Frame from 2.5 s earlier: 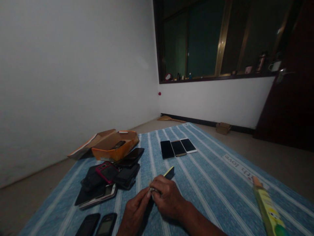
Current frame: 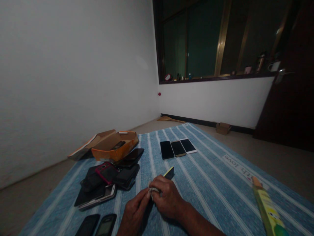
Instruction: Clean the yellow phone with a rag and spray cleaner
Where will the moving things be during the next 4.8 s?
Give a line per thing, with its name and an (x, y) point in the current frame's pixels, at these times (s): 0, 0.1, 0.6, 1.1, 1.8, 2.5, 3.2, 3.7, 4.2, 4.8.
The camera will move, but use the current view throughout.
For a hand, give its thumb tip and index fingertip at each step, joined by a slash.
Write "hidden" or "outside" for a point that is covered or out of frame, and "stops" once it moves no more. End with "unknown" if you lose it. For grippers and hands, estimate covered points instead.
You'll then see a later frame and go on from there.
yellow phone: (164, 180) (164, 179) (164, 178) (159, 185) (160, 187) (160, 187) (157, 189) (159, 188) (162, 182) (163, 180)
small grey-white rag: (154, 191) (154, 191) (153, 191) (167, 173) (176, 176) (176, 177) (162, 181) (169, 173) (152, 192) (149, 193)
left hand: (153, 194)/(156, 189) (152, 194)/(156, 189) (152, 194)/(156, 189) (152, 194)/(156, 191) (151, 194)/(157, 191) (152, 195)/(157, 191) (152, 194)/(157, 190) (152, 195)/(157, 191) (153, 193)/(157, 188) (152, 194)/(152, 182)
right hand: (154, 192)/(148, 194) (154, 193)/(148, 195) (155, 193)/(147, 194) (171, 177)/(165, 176) (174, 172)/(171, 169) (175, 171)/(172, 167) (165, 183)/(157, 182) (173, 175)/(165, 173) (156, 194)/(148, 197) (154, 195)/(146, 197)

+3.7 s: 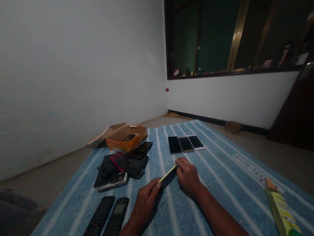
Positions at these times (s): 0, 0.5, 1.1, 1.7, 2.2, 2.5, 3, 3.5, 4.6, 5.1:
yellow phone: (167, 178) (171, 173) (171, 172) (171, 172) (171, 172) (172, 172) (172, 172) (172, 172) (166, 178) (169, 175)
small grey-white rag: (177, 165) (161, 181) (159, 182) (159, 181) (159, 183) (159, 183) (159, 183) (159, 183) (170, 170) hidden
left hand: (161, 184)/(165, 181) (162, 182)/(165, 179) (161, 183)/(161, 172) (159, 182)/(162, 176) (159, 183)/(163, 177) (159, 183)/(162, 178) (159, 182)/(163, 178) stops
right hand: (180, 168)/(173, 165) (164, 184)/(157, 186) (162, 184)/(155, 185) (164, 185)/(156, 185) (163, 186)/(155, 186) (162, 185)/(155, 187) (162, 185)/(156, 187) (162, 186)/(156, 187) (174, 174)/(166, 171) (168, 182)/(161, 181)

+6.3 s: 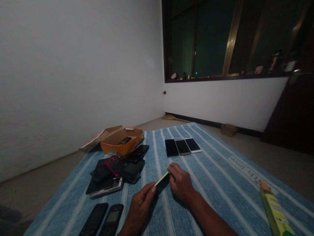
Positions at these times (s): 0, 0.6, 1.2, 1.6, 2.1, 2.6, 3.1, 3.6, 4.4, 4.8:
yellow phone: (163, 182) (162, 182) (166, 179) (166, 178) (167, 177) (169, 176) (169, 175) (168, 176) (159, 182) (158, 184)
left hand: (157, 187)/(160, 186) (156, 188)/(160, 187) (157, 188)/(160, 185) (157, 188)/(160, 184) (158, 190)/(160, 186) (158, 188)/(159, 182) (157, 190)/(158, 182) (157, 190)/(157, 181) (153, 186)/(156, 180) (153, 185)/(160, 178)
right hand: (173, 177)/(165, 173) (172, 178)/(164, 175) (165, 186)/(157, 186) (163, 186)/(158, 187) (163, 186)/(159, 189) (158, 190)/(154, 192) (158, 190)/(154, 192) (156, 193)/(152, 194) (163, 178)/(163, 174) (162, 178)/(163, 172)

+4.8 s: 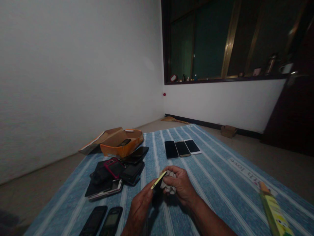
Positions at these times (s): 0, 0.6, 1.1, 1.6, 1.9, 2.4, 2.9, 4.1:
yellow phone: (158, 186) (159, 190) (157, 202) (158, 198) (161, 188) (164, 184) (164, 186) (160, 188)
small grey-white rag: (169, 183) (170, 183) (161, 195) (163, 191) (171, 182) (178, 180) (173, 179) (161, 191)
left hand: (152, 187)/(160, 180) (155, 194)/(162, 175) (158, 192)/(164, 178) (159, 191)/(167, 183) (161, 187)/(165, 184) (160, 184)/(164, 187) (159, 186)/(163, 187) (158, 185)/(158, 175)
right hand: (162, 179)/(162, 174) (162, 180)/(161, 173) (156, 191)/(148, 195) (158, 185)/(154, 191) (164, 175)/(162, 178) (173, 166)/(172, 171) (171, 173)/(168, 178) (161, 184)/(153, 188)

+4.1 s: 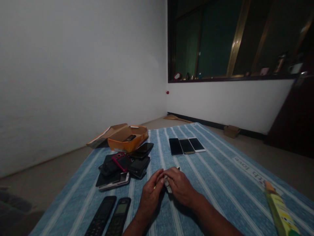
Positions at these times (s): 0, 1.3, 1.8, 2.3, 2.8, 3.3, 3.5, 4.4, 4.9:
small grey-white rag: (167, 184) (167, 180) (167, 181) (166, 181) (167, 182) (166, 183) (170, 178) (166, 183) (179, 172)
left hand: (164, 178)/(164, 169) (166, 179)/(168, 173) (165, 180)/(169, 173) (165, 180)/(170, 177) (164, 179)/(167, 185) (163, 179)/(166, 188) (163, 179)/(166, 187) (161, 177)/(167, 179) (162, 177)/(168, 180)
right hand: (167, 177)/(160, 181) (168, 177)/(162, 171) (167, 177)/(161, 177) (166, 177)/(160, 175) (166, 178)/(162, 179) (165, 178)/(163, 184) (170, 173)/(168, 178) (166, 177)/(163, 183) (179, 165)/(174, 168)

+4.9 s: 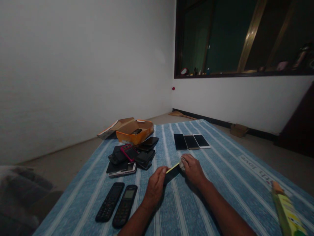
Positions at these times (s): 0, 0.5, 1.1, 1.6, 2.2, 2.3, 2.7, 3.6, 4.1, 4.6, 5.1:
yellow phone: (171, 173) (171, 172) (171, 172) (175, 168) (176, 168) (176, 169) (170, 175) (172, 173) (173, 173) (171, 174) (169, 175)
small grey-white rag: (183, 165) (168, 176) (170, 175) (166, 183) (168, 184) (169, 182) (176, 174) (185, 167) (187, 166) (177, 167) (171, 173)
left hand: (166, 169)/(172, 172) (166, 168)/(171, 170) (166, 168)/(171, 169) (165, 168)/(166, 165) (167, 168)/(170, 167) (167, 168)/(170, 168) stops
right hand: (183, 159)/(178, 161) (168, 173)/(162, 174) (169, 171)/(165, 174) (165, 178)/(160, 179) (165, 177)/(162, 180) (166, 176)/(163, 178) (173, 171)/(172, 174) (182, 165)/(181, 163) (183, 163)/(183, 161) (177, 165)/(172, 162) (175, 174)/(167, 174)

